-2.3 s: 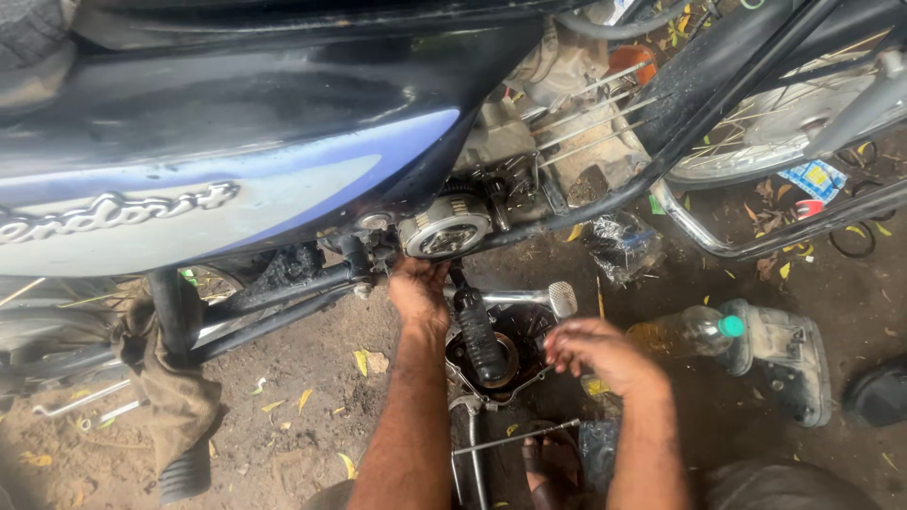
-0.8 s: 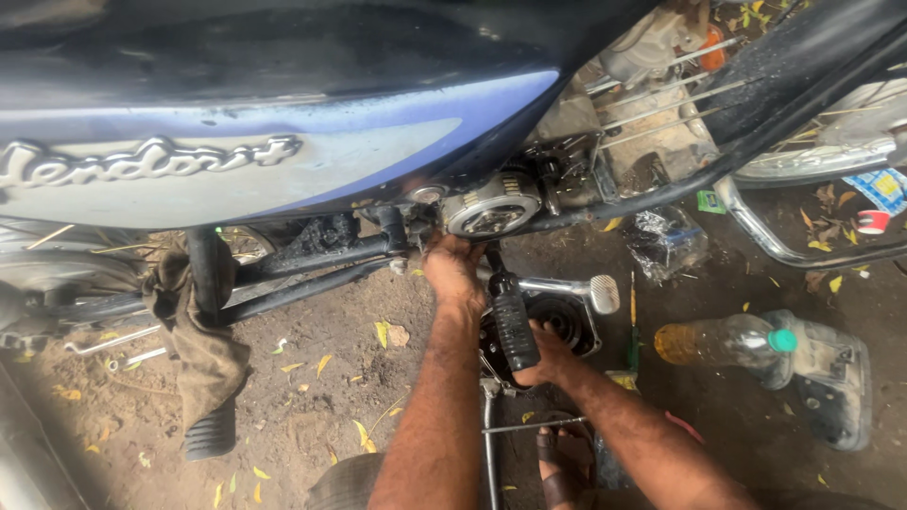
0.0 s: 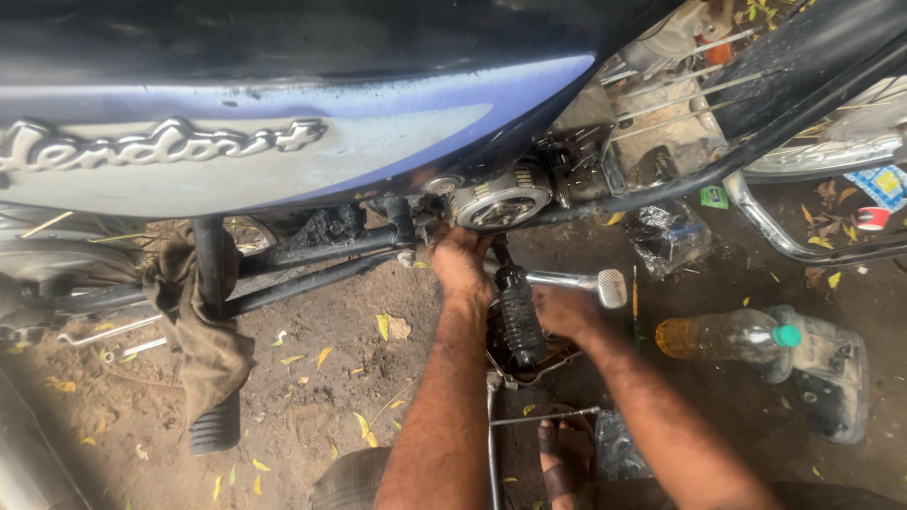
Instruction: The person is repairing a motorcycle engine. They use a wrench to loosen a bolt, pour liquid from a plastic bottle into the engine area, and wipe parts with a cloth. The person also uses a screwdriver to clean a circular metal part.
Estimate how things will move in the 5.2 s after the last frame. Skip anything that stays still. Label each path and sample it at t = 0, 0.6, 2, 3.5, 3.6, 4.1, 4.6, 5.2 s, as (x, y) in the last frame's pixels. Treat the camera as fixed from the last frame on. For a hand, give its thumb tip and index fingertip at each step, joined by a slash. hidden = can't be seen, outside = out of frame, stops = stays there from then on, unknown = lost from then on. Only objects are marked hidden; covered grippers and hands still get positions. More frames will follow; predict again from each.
T-handle socket wrench: (539, 418) (539, 418) (539, 418) (539, 418) (539, 418) (539, 418) (539, 418) (497, 443)
left hand: (470, 236)/(459, 210) (468, 236)/(459, 212) (472, 239)/(463, 212) (469, 238)/(471, 227) (466, 239)/(470, 227) (470, 303)/(482, 298) (436, 343)/(443, 326) (422, 333)/(429, 328)
right hand: (538, 307)/(535, 306) (490, 333)/(490, 325) (492, 344)/(490, 344) (544, 248)/(537, 236) (542, 244)/(537, 232) (502, 328)/(509, 315) (506, 436)/(505, 433) (478, 439)/(473, 440)

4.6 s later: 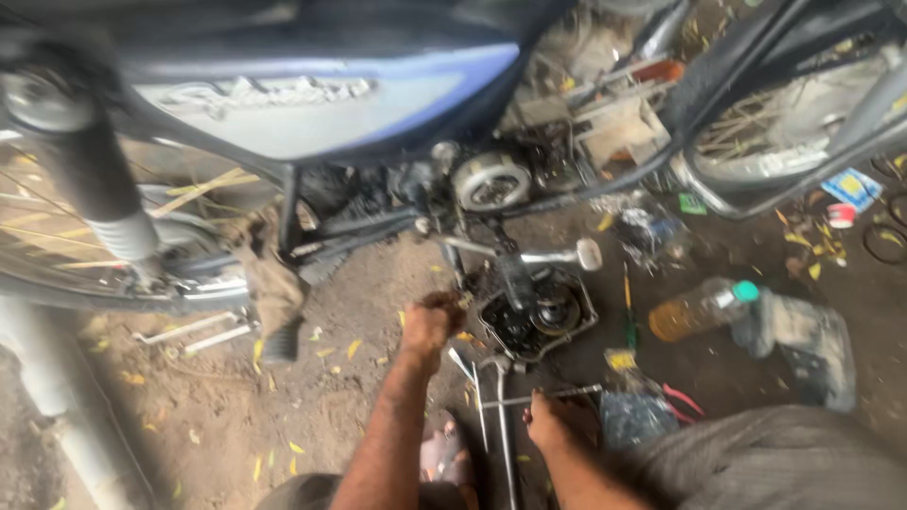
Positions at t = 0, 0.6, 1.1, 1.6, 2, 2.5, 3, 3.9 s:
T-handle socket wrench: (527, 401) (508, 398) (492, 356) (506, 376) (507, 340) (501, 300) (504, 294) (512, 286)
left hand: (452, 310)/(458, 298) (441, 309)/(446, 306) (442, 305)/(456, 301) (455, 298)/(470, 294) (467, 257)/(475, 253) (470, 228)/(483, 221) (458, 225)/(471, 210) (462, 214)/(477, 207)
right hand: (518, 404)/(517, 401) (491, 396)/(487, 400) (512, 389)/(499, 393) (536, 361)/(507, 369) (534, 345)/(520, 338) (513, 330)/(511, 311) (510, 333)/(511, 314) (522, 336)/(523, 320)

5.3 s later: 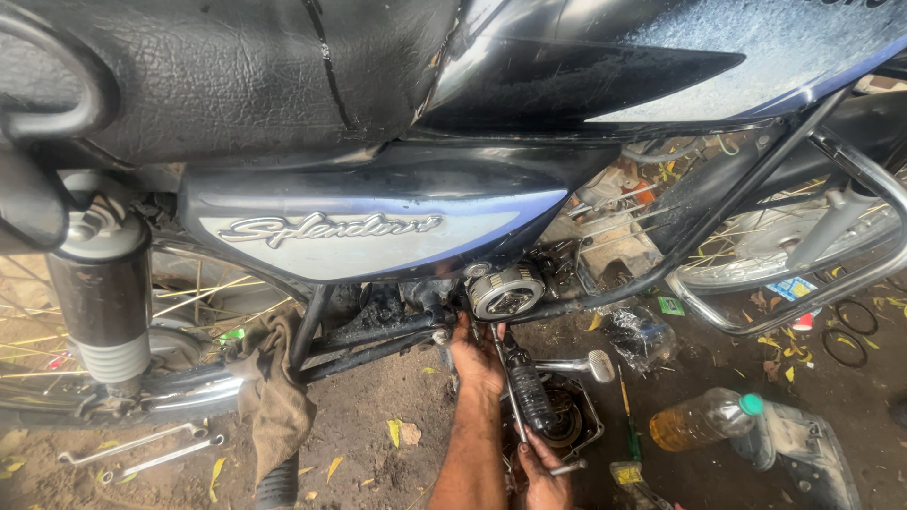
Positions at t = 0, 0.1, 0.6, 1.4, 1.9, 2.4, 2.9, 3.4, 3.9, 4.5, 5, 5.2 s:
T-handle socket wrench: (512, 397) (511, 396) (514, 399) (509, 399) (508, 399) (506, 398) (507, 403) (503, 417) stops
left hand: (462, 314)/(475, 308) (461, 313)/(474, 307) (465, 317)/(473, 309) (465, 315)/(473, 307) (458, 311)/(467, 313) (458, 311)/(467, 306) (455, 320)/(464, 314) (503, 415)/(516, 422) (514, 442)/(527, 437) (520, 426)/(523, 432) (511, 406)/(517, 418) (508, 402)/(512, 415)
right hand: (522, 447)/(519, 426) (518, 446)/(517, 424) (526, 447)/(520, 427) (519, 447)/(509, 437) (518, 443)/(506, 438) (513, 450)/(508, 438) (523, 445)/(503, 442) (525, 443)/(502, 447) (534, 457)/(507, 472) (484, 495)/(493, 462) (501, 487)/(502, 472) (500, 490)/(498, 480)

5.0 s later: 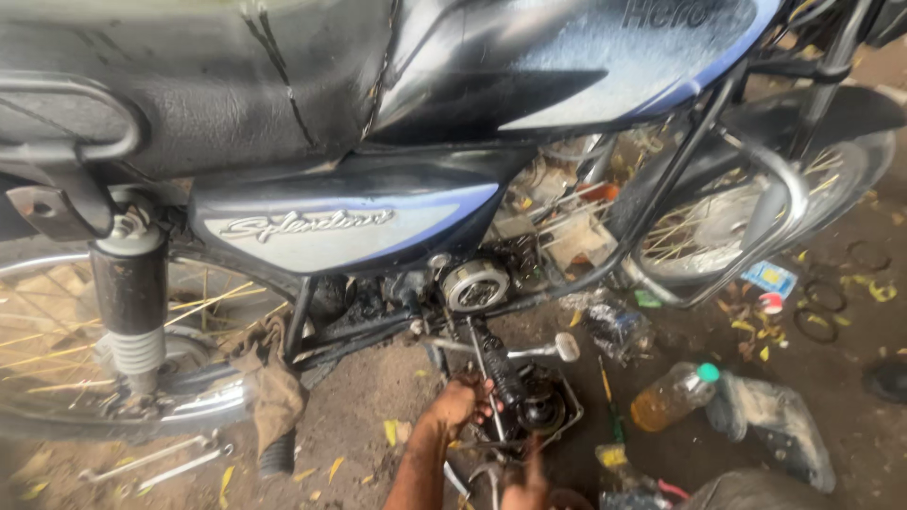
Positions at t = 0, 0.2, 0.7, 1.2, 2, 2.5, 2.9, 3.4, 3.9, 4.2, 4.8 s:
left hand: (490, 382)/(496, 391) (488, 379)/(493, 390) (482, 378)/(489, 389) (504, 414)/(502, 428) (492, 388)/(494, 400) (489, 379)/(486, 393) (486, 373)/(485, 385) (506, 406)/(503, 417) (502, 399)/(503, 411) (499, 396)/(499, 406) (490, 383)/(492, 403)
right hand: (487, 455)/(489, 444) (486, 457)/(485, 450) (492, 449)/(480, 462) (512, 452)/(505, 434) (493, 467)/(491, 462) (498, 451)/(513, 442) (517, 447)/(519, 448) (512, 439)/(506, 441) (533, 436)/(515, 448) (497, 460)/(512, 441) (497, 431)/(510, 420)

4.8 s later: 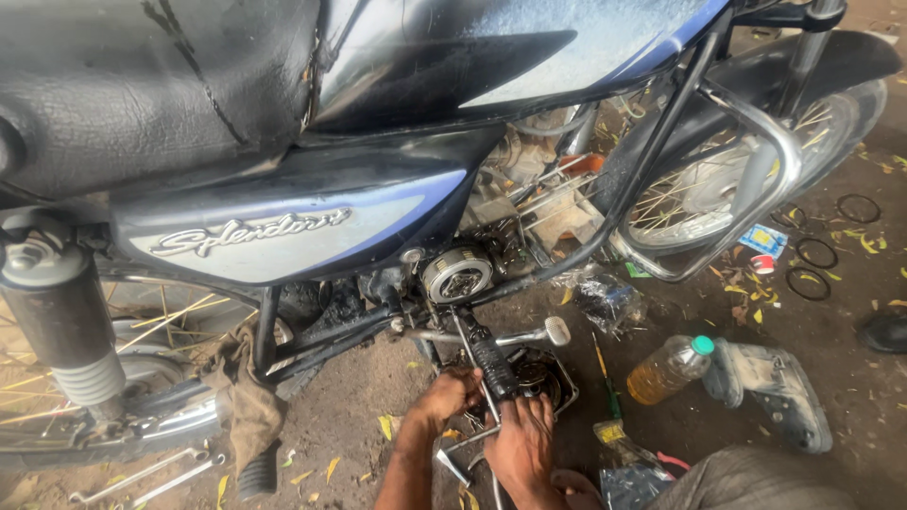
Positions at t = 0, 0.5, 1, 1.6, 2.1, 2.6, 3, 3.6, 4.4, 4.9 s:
T-handle socket wrench: (479, 377) (473, 379) (477, 372) (535, 339) (545, 329) (537, 337) (545, 340) (539, 343) (535, 343) (535, 350)
left hand: (481, 369)/(485, 388) (471, 368)/(481, 381) (474, 363)/(479, 374) (538, 341)/(540, 335) (553, 338)/(564, 349) (542, 331)/(554, 334) (536, 321)/(549, 327) (530, 311)/(541, 316) (521, 308)/(533, 317) (536, 315)/(543, 325)
right hand: (491, 417)/(503, 406) (490, 418)/(492, 415) (492, 423)/(497, 421) (559, 387)/(549, 390) (574, 365)/(562, 382) (618, 378)/(606, 400) (600, 394)/(599, 394) (581, 397)/(577, 408) (561, 386)/(565, 376) (558, 391)/(564, 379)

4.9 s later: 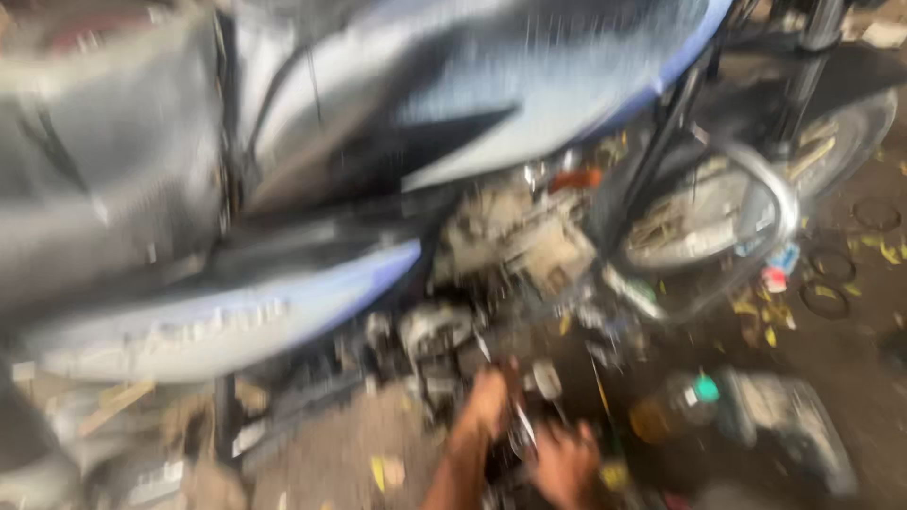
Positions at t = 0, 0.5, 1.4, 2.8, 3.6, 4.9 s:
T-handle socket wrench: (510, 397) (527, 462) hidden hidden hidden hidden
round metal clutch part: hidden hidden (522, 422) (507, 471) outside outside
green and yellow screwdriver: (602, 408) (602, 408) (602, 408) (608, 420) (683, 370) outside
left hand: (510, 358)/(518, 369) (534, 468)/(539, 480) (444, 498)/(438, 498) (483, 453)/(498, 448) (527, 492)/(529, 489) outside/(444, 496)
right hand: (535, 441)/(540, 428) (605, 425)/(596, 412) (513, 443)/(511, 409) (600, 426)/(613, 425) (730, 415)/(713, 383) outside

